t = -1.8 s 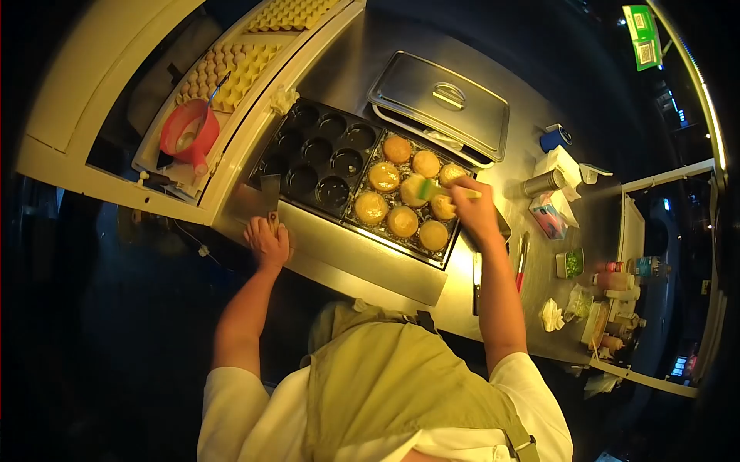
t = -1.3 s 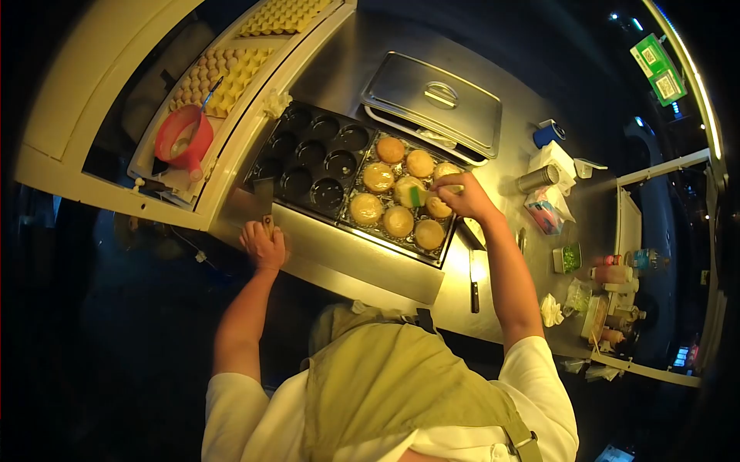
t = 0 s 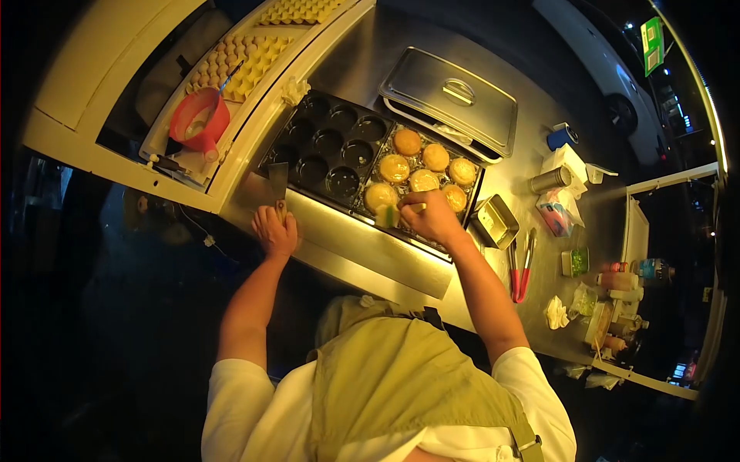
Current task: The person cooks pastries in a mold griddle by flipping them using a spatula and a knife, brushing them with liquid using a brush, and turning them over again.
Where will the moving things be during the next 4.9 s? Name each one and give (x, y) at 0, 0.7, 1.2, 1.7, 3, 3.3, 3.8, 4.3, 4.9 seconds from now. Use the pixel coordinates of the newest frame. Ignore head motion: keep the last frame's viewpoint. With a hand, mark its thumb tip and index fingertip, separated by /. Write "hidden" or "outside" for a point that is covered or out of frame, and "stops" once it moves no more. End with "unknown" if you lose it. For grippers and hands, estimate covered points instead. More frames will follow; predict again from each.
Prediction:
green and yellow basting brush: (400, 211) (430, 205) (387, 177) (459, 210) (418, 191) (474, 220) (427, 223) (435, 237) (459, 186)
right hand: (403, 208)/(401, 208) (452, 198)/(446, 201) (411, 157)/(408, 162) (478, 192)/(474, 200) (426, 195)/(422, 191) (481, 227)/(476, 221) (440, 233)/(437, 222) (445, 244)/(441, 237) (468, 194)/(464, 185)

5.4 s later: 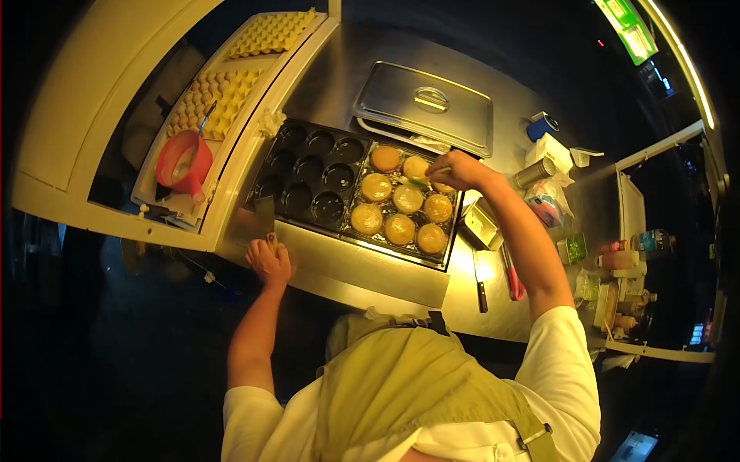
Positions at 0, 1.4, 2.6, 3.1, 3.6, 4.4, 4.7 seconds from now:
green and yellow basting brush: (425, 181) (477, 168) (438, 176) (412, 187) (457, 208) (421, 230) (457, 251)
right hand: (434, 178)/(430, 175) (478, 172)/(474, 168) (447, 170)/(441, 173) (430, 181)/(426, 185) (478, 204)/(470, 206) (444, 230)/(437, 230) (472, 244)/(464, 246)

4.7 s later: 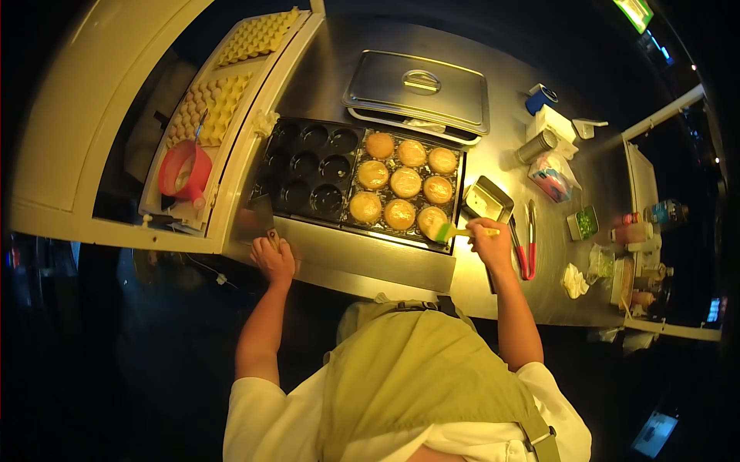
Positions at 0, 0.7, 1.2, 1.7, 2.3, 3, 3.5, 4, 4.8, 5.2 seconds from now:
green and yellow basting brush: (458, 232) (412, 224) (370, 180) (425, 179) (443, 181) (429, 165) (385, 128) (416, 133) (455, 159) (455, 182)
right hand: (472, 224)/(464, 226) (417, 207)/(412, 212) (381, 165)/(383, 169) (430, 163)/(427, 171) (452, 165)/(446, 171) (440, 145)/(441, 150) (397, 110)/(391, 117) (431, 110)/(427, 117) (475, 151)/(469, 155) (468, 175)/(463, 178)

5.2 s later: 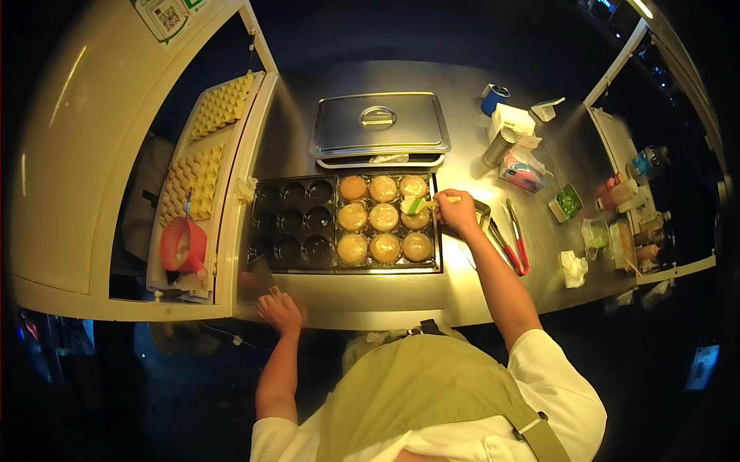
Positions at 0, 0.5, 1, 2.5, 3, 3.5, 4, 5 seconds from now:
green and yellow basting brush: (429, 204) (438, 242) (430, 266) (475, 227) stops
wooden-handled metal spatula: (269, 283) (271, 285) (270, 285) (370, 283) (385, 256) (397, 238) (402, 233) (370, 279)
black-handled knife: (473, 266) (473, 266) (473, 266) (485, 276) (447, 220) (441, 208) (446, 215) (408, 243)
left hand: (285, 296)/(276, 298) (284, 296)/(275, 297) (287, 300)/(276, 294) (376, 303)/(373, 303) (387, 273)/(384, 275) (395, 252)/(394, 256) (402, 242)/(402, 247) (366, 293)/(367, 298)
right hand: (437, 196)/(434, 199) (456, 235)/(448, 237) (444, 267)/(437, 267) (488, 287)/(491, 283) (450, 225)/(455, 228) (447, 205)/(453, 210) (463, 216)/(462, 224) (412, 247)/(420, 254)

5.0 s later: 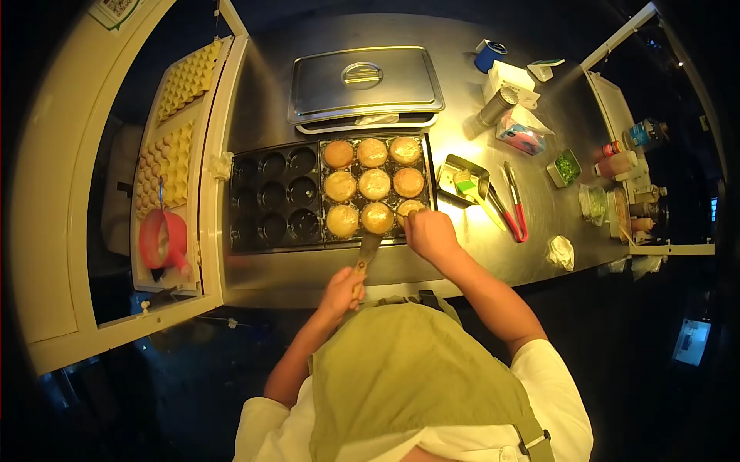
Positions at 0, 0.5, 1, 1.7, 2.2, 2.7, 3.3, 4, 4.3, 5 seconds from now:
wooden-handled metal spatula: (365, 258) (371, 248) (365, 262) (392, 251) (400, 245) (390, 247) (354, 229) (358, 213) (365, 210) (356, 210)
black-handled knife: (405, 217) (418, 215) (413, 236) (440, 215) (455, 224) (451, 234) (414, 184) (408, 163) (411, 179) (426, 170)
left hand: (362, 273)/(363, 278) (365, 260)/(370, 264) (357, 275)/(363, 280) (384, 266)/(388, 269) (392, 254)/(398, 260) (385, 258)/(387, 263) (349, 239)/(357, 244) (350, 223)/(358, 230) (357, 218)/(367, 222) (351, 224)/(355, 229)
right hand: (409, 221)/(417, 227) (430, 209)/(432, 219) (421, 237)/(421, 234) (450, 215)/(456, 220) (473, 222)/(474, 232) (468, 235)/(466, 240) (422, 191)/(425, 192) (411, 158)/(418, 164) (427, 173)/(428, 179) (441, 170)/(440, 173)

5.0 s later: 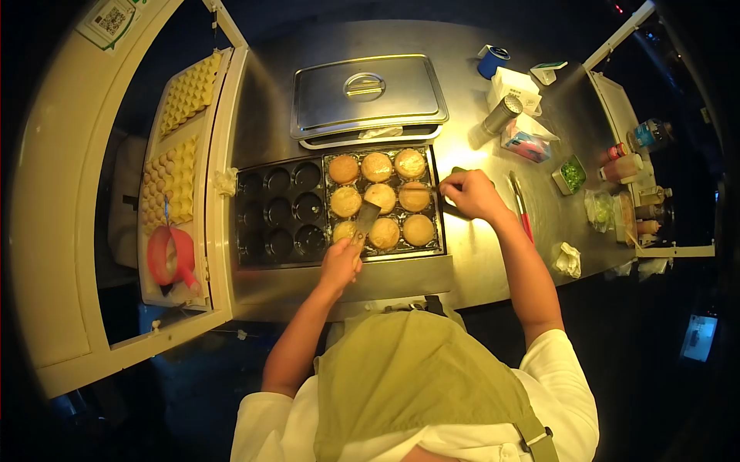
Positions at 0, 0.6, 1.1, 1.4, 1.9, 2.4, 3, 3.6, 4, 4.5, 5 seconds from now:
wooden-handled metal spatula: (362, 229) (395, 184) (394, 195) (363, 201) (360, 196) (367, 196) (362, 215) (355, 244) (383, 209) (389, 204) (390, 204)
black-handled knife: (431, 188) (439, 156) (448, 172) (430, 162) (404, 149) (412, 170) (447, 179) (429, 188) stops
left hand: (358, 243)/(362, 248) (389, 188)/(392, 198) (386, 203)/(394, 210) (359, 211)/(364, 219) (355, 201)/(363, 209) (365, 202)/(373, 208) (355, 227)/(364, 232) (345, 256)/(356, 257) (379, 215)/(385, 220) (382, 210)/(389, 217) (383, 209)/(390, 216)
right hand: (446, 188)/(445, 190) (450, 152)/(454, 159) (464, 171)/(466, 177) (441, 164)/(443, 167) (409, 150)/(417, 155) (426, 167)/(427, 170) (446, 180)/(448, 180) (433, 187)/(433, 183) (436, 194)/(434, 187) stops

